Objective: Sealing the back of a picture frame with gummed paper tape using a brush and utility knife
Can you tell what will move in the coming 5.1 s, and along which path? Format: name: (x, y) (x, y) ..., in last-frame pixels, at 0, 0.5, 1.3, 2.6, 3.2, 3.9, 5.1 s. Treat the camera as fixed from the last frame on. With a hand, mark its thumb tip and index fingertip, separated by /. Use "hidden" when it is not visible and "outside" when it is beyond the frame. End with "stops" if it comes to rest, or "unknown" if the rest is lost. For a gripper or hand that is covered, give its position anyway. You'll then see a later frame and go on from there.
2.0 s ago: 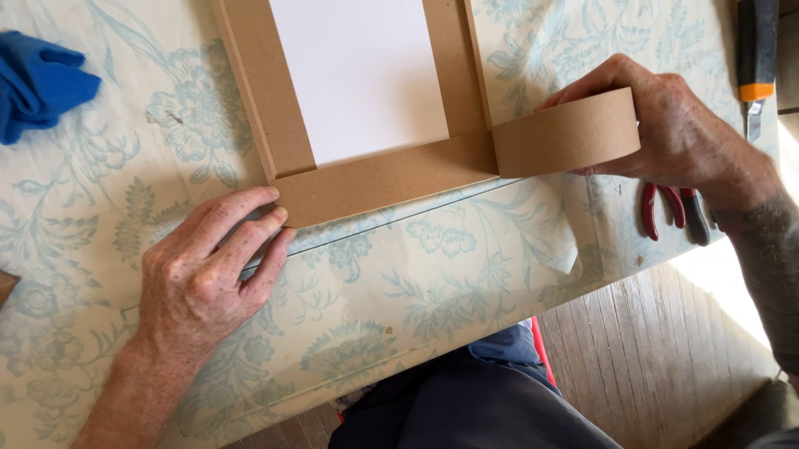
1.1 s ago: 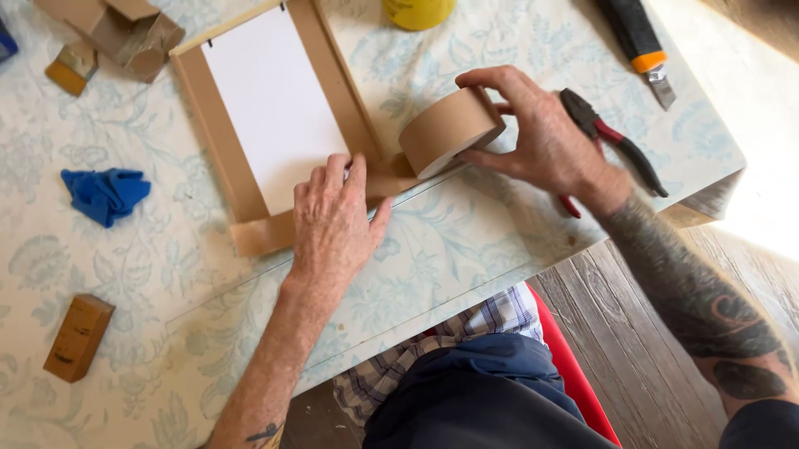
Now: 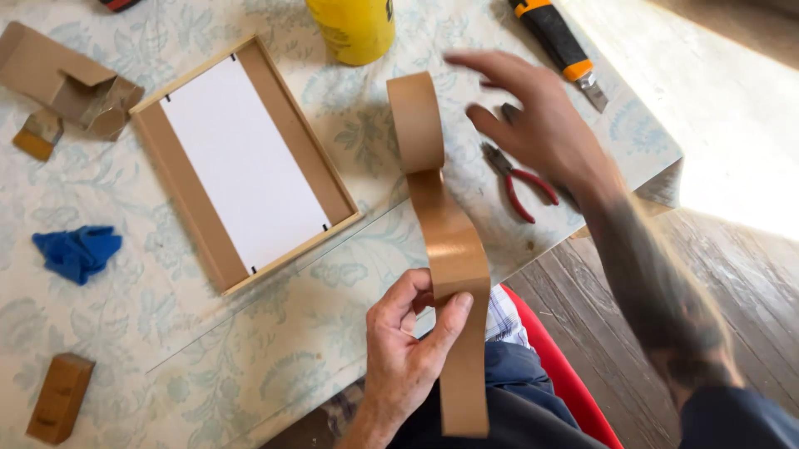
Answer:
strip of brown paper tape: (463, 318) (451, 260) (438, 231) (442, 230) (447, 250) (441, 249) (439, 239)
black and orange utility knife: (558, 44) (558, 44) (558, 44) (558, 44) (558, 44) (558, 44) (603, 144)
left hand: (465, 297)/(460, 291) (455, 212)/(420, 191) (424, 156)/(420, 152) (420, 166)/(407, 149) (406, 181)/(404, 178) (412, 207)/(416, 198) (424, 179)/(420, 170)
right hand: (464, 119)/(441, 71) (465, 193)/(456, 171) (462, 146)/(455, 139) (452, 173)/(455, 142) (454, 172)/(451, 168) (581, 112)/(592, 97) (549, 166)/(542, 145)

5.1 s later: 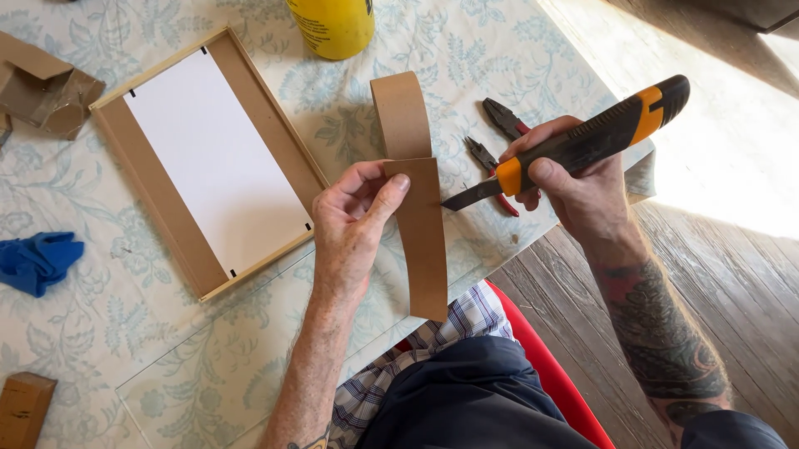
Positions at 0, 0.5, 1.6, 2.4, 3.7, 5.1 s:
strip of brown paper tape: (424, 239) (423, 241) (424, 259) (413, 267) (408, 270) (321, 341)
black and orange utility knife: (581, 141) (578, 144) (575, 118) (570, 117) (567, 108) hidden
left hand: (407, 179)/(403, 170) (407, 180)/(403, 168) (448, 198)/(442, 192) (444, 212)/(441, 205) (450, 214)/(448, 214) (264, 349)/(228, 344)
right hand: (530, 163)/(521, 143) (524, 169)/(519, 150) (531, 131)/(515, 114) (522, 140)/(509, 120) (526, 119)/(516, 105) (406, 113)/(395, 77)

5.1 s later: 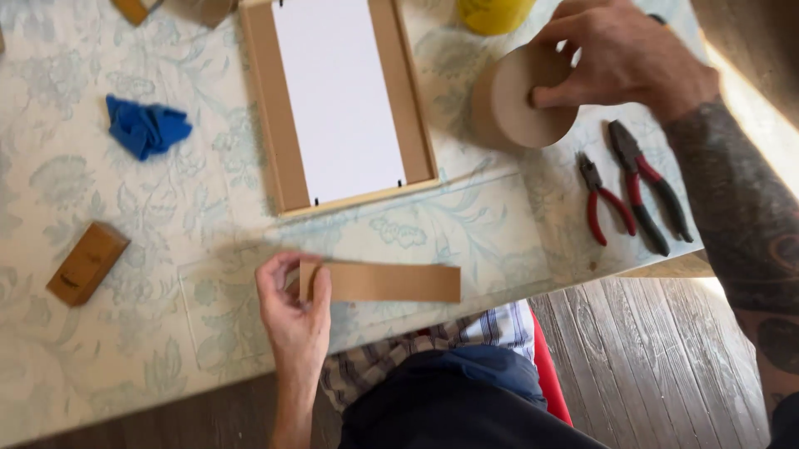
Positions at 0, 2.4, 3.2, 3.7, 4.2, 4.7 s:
strip of brown paper tape: (381, 282) (370, 270) (322, 274) (348, 267) (352, 265) (341, 268)
black foam brush with wooden handle: hidden (634, 73) (354, 270) (333, 272) (480, 236) (342, 280)
left hand: (326, 270)/(297, 253) (427, 61)/outside (305, 306)/(295, 282) (290, 293)/(289, 284) (288, 290)/(286, 282) (280, 293)/(278, 284)
right hand: (541, 96)/(541, 57) (659, 101)/(645, 130) (376, 261)/(365, 257) (338, 270)/(338, 264) (488, 231)/(481, 236) (343, 288)/(334, 276)

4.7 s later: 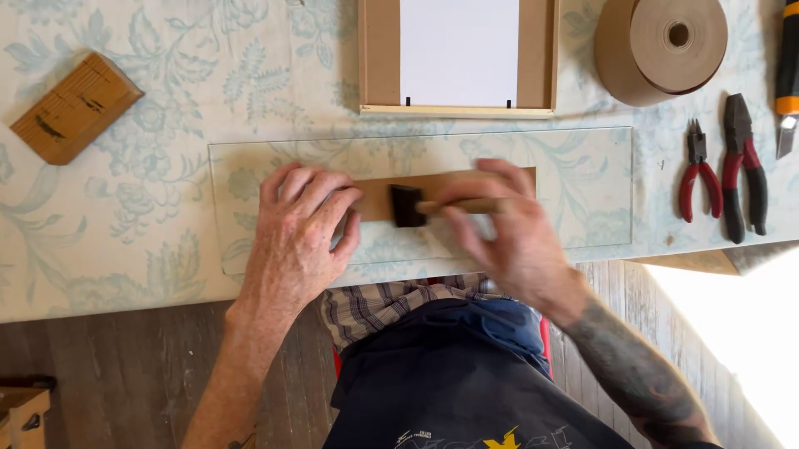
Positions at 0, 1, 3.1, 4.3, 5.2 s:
strip of brown paper tape: (431, 193) (441, 192) (437, 195) (457, 186) (468, 80)
black foam brush with wooden handle: (443, 206) (613, 184) hidden hidden hidden
left hand: (352, 208)/(357, 196) (349, 214)/(364, 177) (496, 239)/(484, 192) (427, 225)/(394, 165) (382, 82)/(370, 9)
right hand: (442, 216)/(436, 199) (632, 177)/(621, 176) outside (539, 212)/(541, 177) (563, 81)/(571, 81)

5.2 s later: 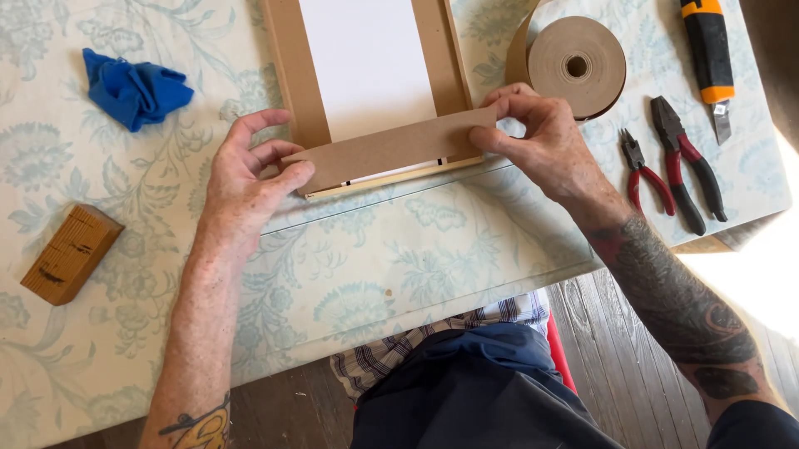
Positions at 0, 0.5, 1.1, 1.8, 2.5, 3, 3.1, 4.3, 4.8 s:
strip of brown paper tape: (390, 148) (397, 144) (399, 155) (389, 107) (363, 155) (361, 165) stops
left hand: (311, 172)/(287, 114) (313, 171)/(296, 116) (320, 175)/(306, 127) (329, 156)/(302, 102) (281, 175)/(269, 120) (287, 186)/(278, 131) stops
right hand: (471, 133)/(481, 128) (480, 129)/(502, 126) (473, 137)/(493, 147) (462, 120)/(468, 119) (446, 134)/(456, 142) (436, 149)/(454, 155) (438, 151)/(452, 154) (438, 156)/(458, 156) (440, 157)/(450, 157)

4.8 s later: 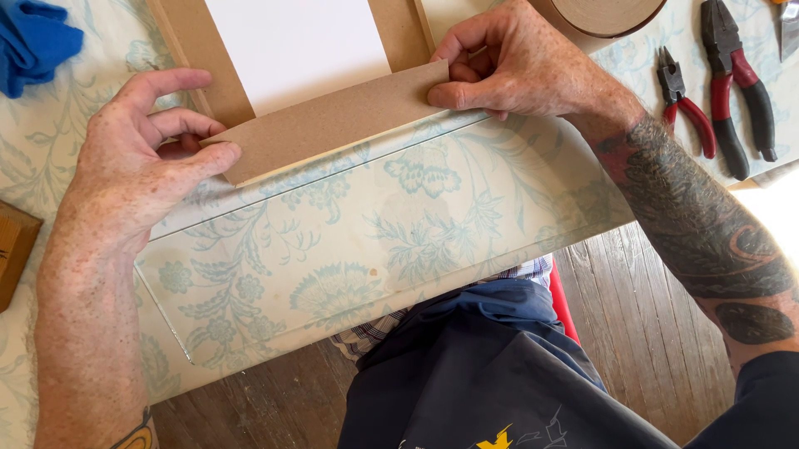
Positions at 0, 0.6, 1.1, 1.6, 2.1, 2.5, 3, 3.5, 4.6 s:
strip of brown paper tape: (331, 121) (331, 120) (332, 120) (332, 117) (326, 115) (335, 112) (337, 112) (329, 112) (349, 116)
right hand: (428, 98)/(442, 96) (432, 104)/(441, 97) (434, 106)/(446, 97) (454, 86)/(451, 40) (448, 113)/(457, 98) (446, 105)/(459, 98) (451, 99)/(462, 99) (463, 80)/(490, 62) (456, 95)/(480, 48)

